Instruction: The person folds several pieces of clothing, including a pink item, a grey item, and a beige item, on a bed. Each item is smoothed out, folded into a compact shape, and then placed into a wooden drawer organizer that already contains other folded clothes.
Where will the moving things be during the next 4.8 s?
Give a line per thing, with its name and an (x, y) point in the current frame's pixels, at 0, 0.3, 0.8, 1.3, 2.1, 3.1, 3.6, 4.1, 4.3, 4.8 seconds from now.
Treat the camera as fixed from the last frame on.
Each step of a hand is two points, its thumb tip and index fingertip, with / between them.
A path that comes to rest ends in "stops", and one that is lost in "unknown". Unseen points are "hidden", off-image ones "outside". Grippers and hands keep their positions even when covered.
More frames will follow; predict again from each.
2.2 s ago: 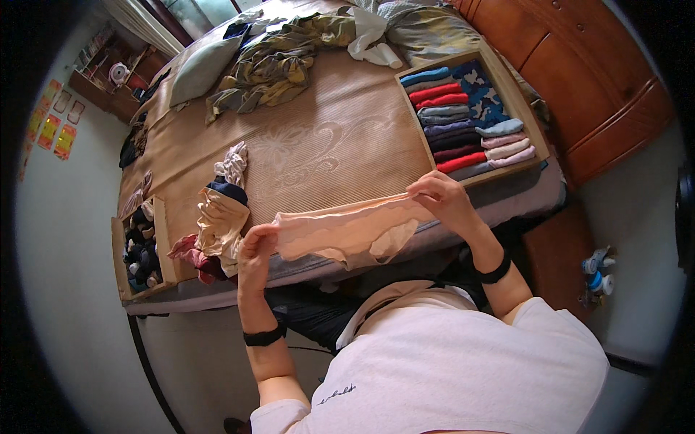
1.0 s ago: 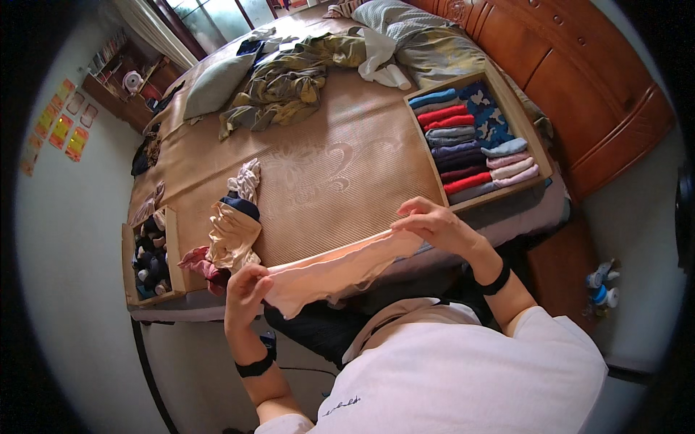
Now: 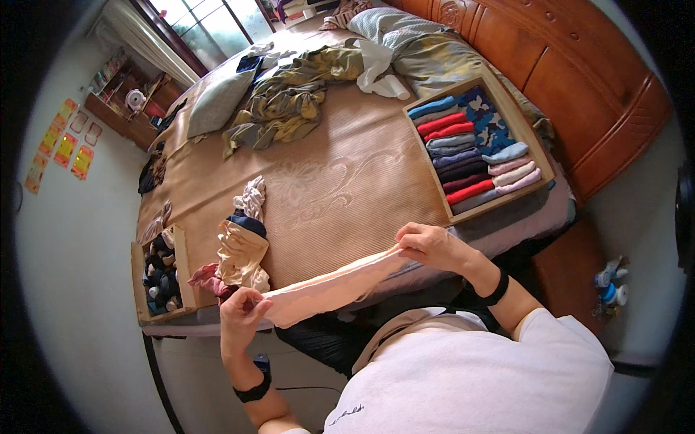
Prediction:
pale pink underwear: (331, 289) (323, 293) (358, 209) (379, 221) (373, 224) (373, 224) (373, 224) (373, 228) stops
left hand: (268, 301)/(261, 299) (250, 314)/(239, 313) (329, 155)/(323, 136) (339, 262)/(328, 246) (389, 211)/(375, 192) (384, 239)/(377, 216) (386, 276)/(382, 255) (406, 287)/(409, 274) (413, 278)/(411, 272) (358, 255)/(351, 248)
right hand: (402, 253)/(403, 249) (398, 278)/(401, 271) (416, 232)/(418, 228) (432, 260)/(434, 253) (398, 230)/(397, 209) (397, 228)/(394, 207) (403, 255)/(396, 234) (446, 265)/(430, 255) (444, 264)/(430, 254) (431, 264)/(419, 263)

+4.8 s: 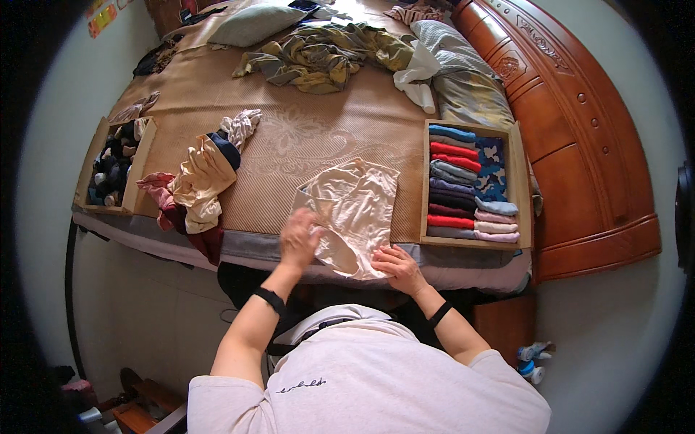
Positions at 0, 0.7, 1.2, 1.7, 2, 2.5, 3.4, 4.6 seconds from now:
pale pink underwear: (351, 215) (345, 217) (341, 217) (335, 220) (335, 208) (330, 220) stops
left hand: (320, 230)/(317, 220) (280, 223)/(279, 219) (285, 213)/(283, 217) (295, 272)/(309, 245) (299, 252)/(299, 240) (294, 242)/(287, 244) (315, 254)/(310, 229) (355, 242)/(363, 224)
right hand: (384, 269)/(374, 264) (387, 264)/(378, 256) (379, 265)/(375, 261) (379, 266)/(367, 261) (381, 225)/(378, 229) (373, 220)/(377, 224) (348, 235)/(351, 213) (349, 191)/(354, 186)

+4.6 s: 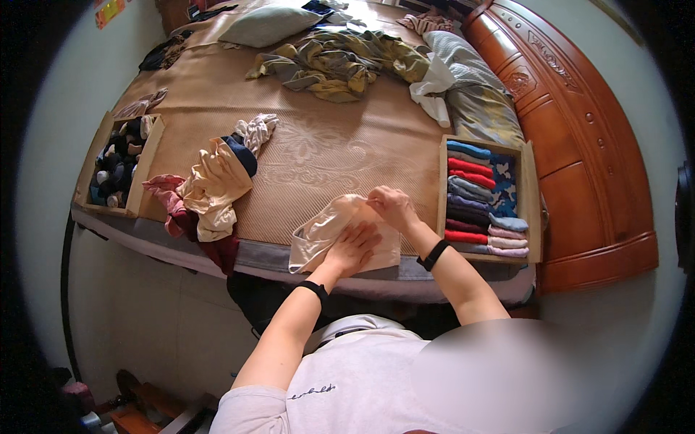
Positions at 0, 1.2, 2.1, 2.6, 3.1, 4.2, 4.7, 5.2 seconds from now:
pale pink underwear: (341, 232) (340, 247) (359, 246) (362, 249) (359, 259) (363, 262) (367, 237) (372, 232)
left hand: (371, 254)/(379, 236) (309, 246)/(312, 237) (343, 268)/(343, 268) (348, 207)/(366, 227) (355, 221)/(362, 226) unknown
right hand: (369, 203)/(374, 198) (358, 249)/(362, 226) (383, 216)/(385, 208) (378, 224)/(381, 209) (370, 234)/(377, 219) (368, 249)/(373, 226) (383, 217)/(388, 210) (377, 290)/(376, 268)

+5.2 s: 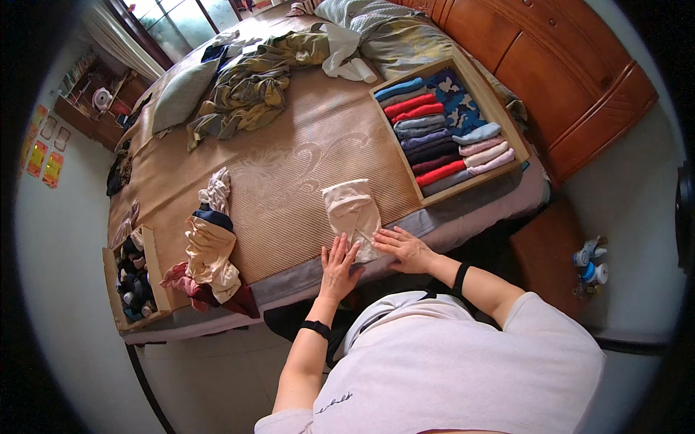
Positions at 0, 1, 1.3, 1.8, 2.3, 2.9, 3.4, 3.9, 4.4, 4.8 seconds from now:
pale pink underwear: (354, 217) (351, 216) (351, 216) (351, 215) (354, 225) (356, 222) (364, 215) (357, 235) (356, 233) (355, 227)
left hand: (361, 270)/(360, 244) (362, 255)/(357, 237) (359, 253)/(358, 236) (349, 251)/(355, 238) (346, 239)/(339, 235) (345, 219)/(336, 206) (361, 226)/(348, 206) (350, 237)/(341, 233) (353, 248)/(336, 243) (372, 246)/(369, 236)
right hand: (388, 265)/(375, 246) (367, 222)/(374, 218) (373, 231)/(378, 217) (377, 242)/(370, 227) (375, 221)/(377, 224) (365, 204)/(375, 205) (370, 196)/(374, 189) (346, 240)/(341, 218) (376, 224)/(374, 222) (360, 228)/(359, 229)

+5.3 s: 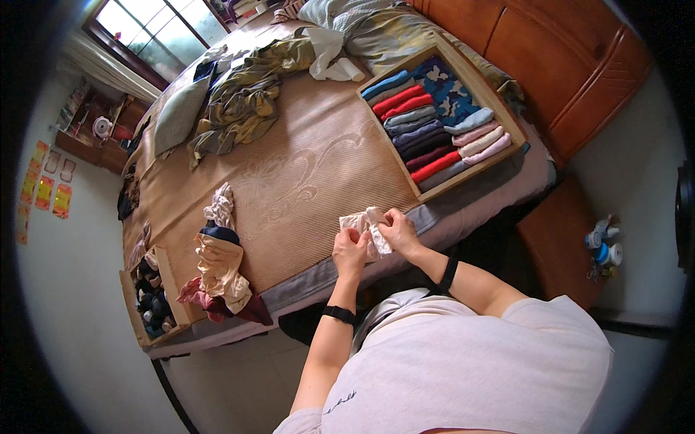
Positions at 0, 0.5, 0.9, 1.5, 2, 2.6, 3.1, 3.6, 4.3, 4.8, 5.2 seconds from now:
left hand: (365, 234)/(354, 234) (357, 232)/(351, 232) (362, 233)/(352, 231) (360, 233)/(353, 233) (358, 234)/(352, 235) (359, 232)/(353, 234) (362, 239)/(356, 237) (355, 231)/(355, 231) (355, 244)/(352, 242) (361, 259)/(360, 254) (365, 259)/(360, 255)
right hand: (378, 223)/(385, 218) (352, 231)/(363, 222) (362, 231)/(369, 226) (366, 223)/(371, 223) (363, 228)/(367, 225) (363, 227)/(368, 225) (363, 226)/(368, 221) (360, 228)/(362, 226) (363, 235)/(360, 224) (366, 246)/(360, 233) (364, 240)/(362, 226)

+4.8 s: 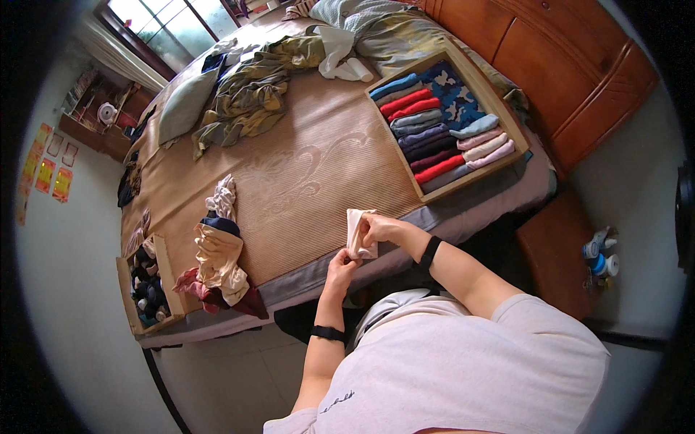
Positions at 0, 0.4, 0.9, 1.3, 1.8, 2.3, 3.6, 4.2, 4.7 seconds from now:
pale pink underwear: (359, 233) (358, 229) (358, 227) (343, 233) (347, 222) (347, 224) (349, 222) (350, 240) hidden
left hand: (361, 257)/(360, 252) (365, 257)/(361, 253) (364, 247)/(359, 244) (376, 256)/(365, 236) (381, 242)/(360, 224) (385, 248)/(368, 230) (333, 227)/(323, 226) (339, 240)/(337, 234) (343, 236)/(326, 220)
right hand: (367, 244)/(361, 231) (365, 238)/(363, 225) (370, 215)/(367, 203) (361, 223)/(361, 219) (374, 218)/(374, 216) (370, 234)/(371, 231) (361, 240)/(355, 239) (358, 243)/(354, 234) (341, 239)/(331, 216)

